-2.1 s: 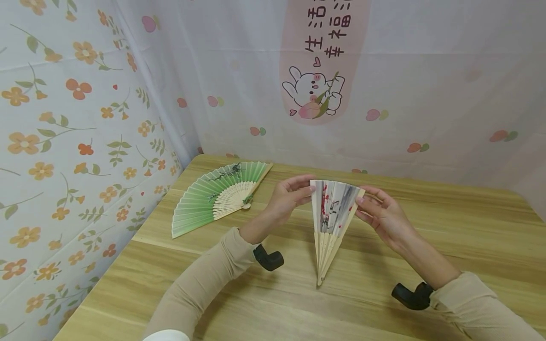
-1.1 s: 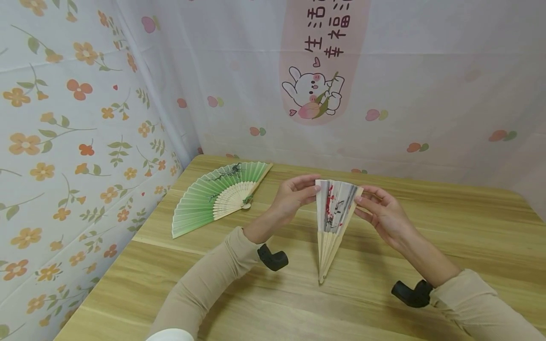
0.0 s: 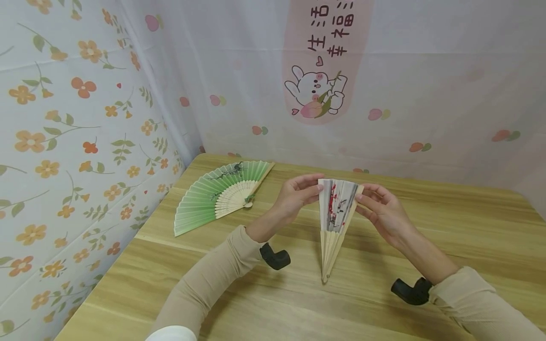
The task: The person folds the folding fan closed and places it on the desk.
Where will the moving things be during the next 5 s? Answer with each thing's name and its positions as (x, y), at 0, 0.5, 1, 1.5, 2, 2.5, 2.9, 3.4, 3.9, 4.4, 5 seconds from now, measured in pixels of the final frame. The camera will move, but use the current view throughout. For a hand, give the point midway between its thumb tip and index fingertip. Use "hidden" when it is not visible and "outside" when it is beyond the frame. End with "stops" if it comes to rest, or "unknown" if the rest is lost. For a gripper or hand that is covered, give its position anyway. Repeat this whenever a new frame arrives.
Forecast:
left hand: (325, 182) (327, 183) (328, 183) (330, 184) (332, 184) (334, 184) (335, 184) (337, 185) stops

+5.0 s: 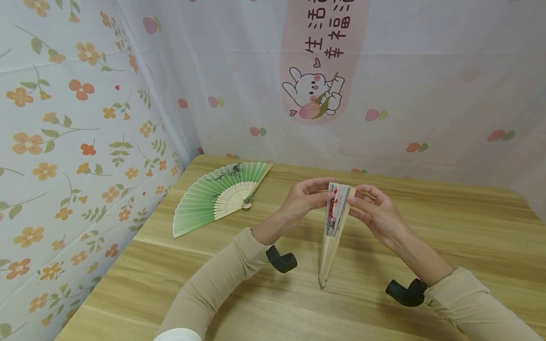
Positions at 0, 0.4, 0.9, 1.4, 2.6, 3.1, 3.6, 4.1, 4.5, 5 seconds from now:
white folding fan with red blossoms: (334, 227) (334, 228) (335, 227) (335, 228) (335, 229) (338, 230) (343, 231) (347, 233) (350, 235) (351, 235)
left hand: (337, 187) (337, 187) (338, 187) (339, 189) (341, 188) (343, 188) (346, 189) (349, 191) (353, 191) (355, 192)

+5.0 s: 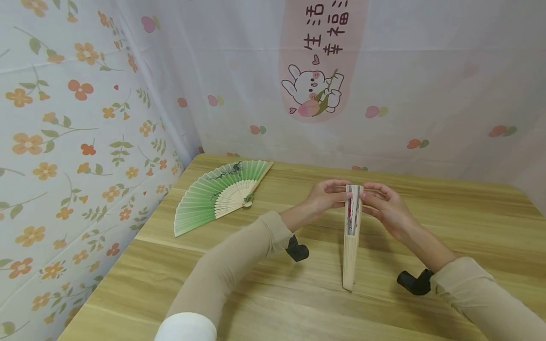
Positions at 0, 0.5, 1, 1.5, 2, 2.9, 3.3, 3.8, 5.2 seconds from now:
white folding fan with red blossoms: (352, 233) (358, 235) (362, 236) (363, 239) stops
left hand: (355, 190) (362, 193) (364, 195) (366, 200) (364, 201) (360, 206) stops
right hand: (366, 191) (371, 193) (374, 195) (373, 200) (371, 202) stops

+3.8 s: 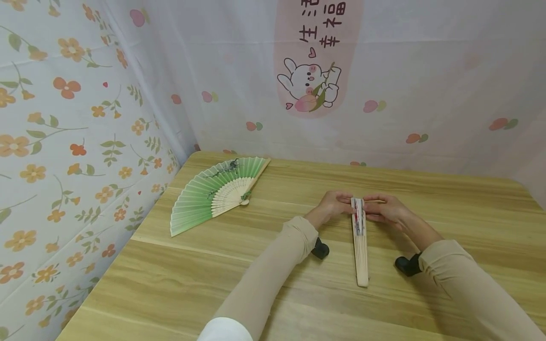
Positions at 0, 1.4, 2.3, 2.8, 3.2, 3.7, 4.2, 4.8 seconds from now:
left hand: (359, 205) (357, 205) (356, 201) (346, 205) (328, 205) (297, 211) (272, 216) (239, 208)
right hand: (368, 203) (371, 202) (372, 201) (362, 201) (353, 200) (341, 206) (329, 208) (312, 208)

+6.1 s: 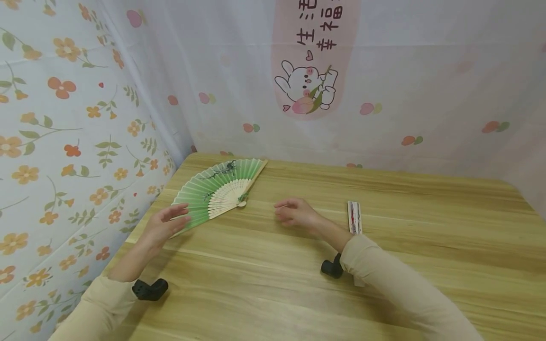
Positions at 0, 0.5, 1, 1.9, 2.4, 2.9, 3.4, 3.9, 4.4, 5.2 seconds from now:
left hand: (189, 211) (178, 214) (172, 221) (170, 229) stops
right hand: (279, 209) (268, 207) (261, 199) (255, 191) (249, 190) (250, 190) (251, 187) (252, 187) (253, 187) (255, 190)

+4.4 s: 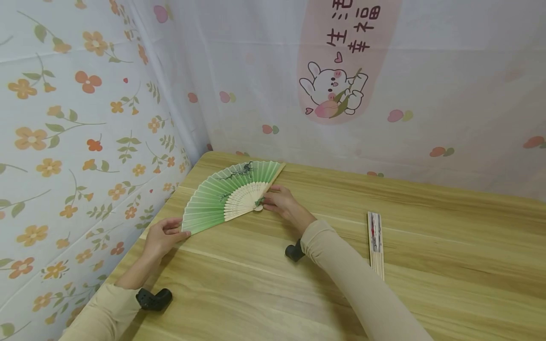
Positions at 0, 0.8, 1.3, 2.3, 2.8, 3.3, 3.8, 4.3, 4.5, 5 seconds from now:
green folding fan: (230, 191) (233, 193) (234, 194) (237, 198) stops
right hand: (269, 190) (272, 193) (273, 196) (276, 199) stops

